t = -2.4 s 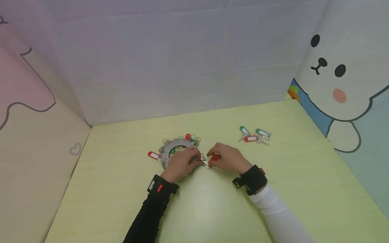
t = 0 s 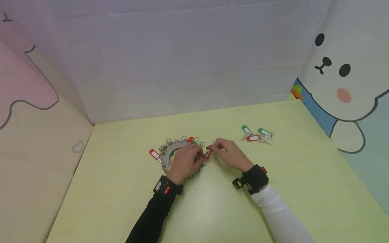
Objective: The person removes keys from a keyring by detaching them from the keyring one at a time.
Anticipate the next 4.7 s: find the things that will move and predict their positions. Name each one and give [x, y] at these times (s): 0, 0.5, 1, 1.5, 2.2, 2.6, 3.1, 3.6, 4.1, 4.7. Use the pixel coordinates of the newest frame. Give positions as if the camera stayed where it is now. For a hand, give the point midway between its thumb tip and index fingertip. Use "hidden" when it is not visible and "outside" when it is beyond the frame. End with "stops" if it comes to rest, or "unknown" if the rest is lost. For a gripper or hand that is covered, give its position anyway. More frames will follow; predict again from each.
key with red tag: [208, 153] [214, 157] [213, 157] [204, 164] [207, 156] [204, 156] [201, 155] [205, 156] [207, 159] [205, 155]
left hand: [203, 158] [203, 157] [207, 158] [205, 155] [202, 150] [201, 148] [201, 148] [200, 148] [202, 150] [204, 151]
right hand: [212, 151] [210, 149] [212, 151] [202, 158] [204, 152] [201, 154] [201, 158] [202, 154] [202, 157] [204, 152]

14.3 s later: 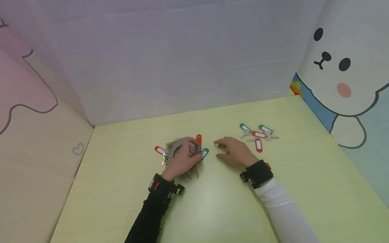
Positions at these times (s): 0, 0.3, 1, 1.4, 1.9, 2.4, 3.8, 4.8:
round metal key organizer with small rings and tagged keys: [182, 155] [191, 156] [180, 149] [179, 152] [180, 153] [181, 153] [182, 153] [185, 153]
key with green tag: [204, 153] [208, 152] [216, 148] [212, 153] [213, 152] [209, 155] stops
right hand: [216, 149] [205, 166] [215, 151] [212, 155] [213, 153] [210, 153] [204, 150] [206, 148]

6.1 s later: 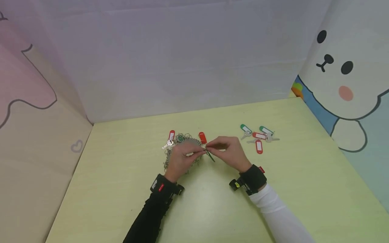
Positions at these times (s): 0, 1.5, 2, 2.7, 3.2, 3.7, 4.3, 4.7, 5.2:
key with green tag: [210, 155] [206, 154] [205, 153] [205, 153] [209, 160] [208, 158] [208, 161] [207, 154] [225, 143]
right hand: [206, 148] [204, 151] [201, 150] [202, 150] [202, 154] [204, 154] [203, 153] [204, 152] [224, 140]

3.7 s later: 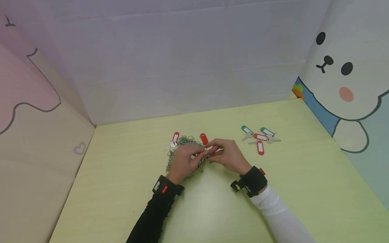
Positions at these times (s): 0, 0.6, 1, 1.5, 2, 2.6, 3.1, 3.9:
key with green tag: [210, 159] [210, 161] [209, 155] [227, 143] hidden hidden [247, 144] [247, 144]
left hand: [206, 153] [206, 153] [206, 155] [206, 155] [204, 163] [201, 151] [207, 154] [205, 154]
right hand: [205, 154] [204, 154] [206, 152] [226, 141] [245, 143] [227, 144] [207, 155] [215, 147]

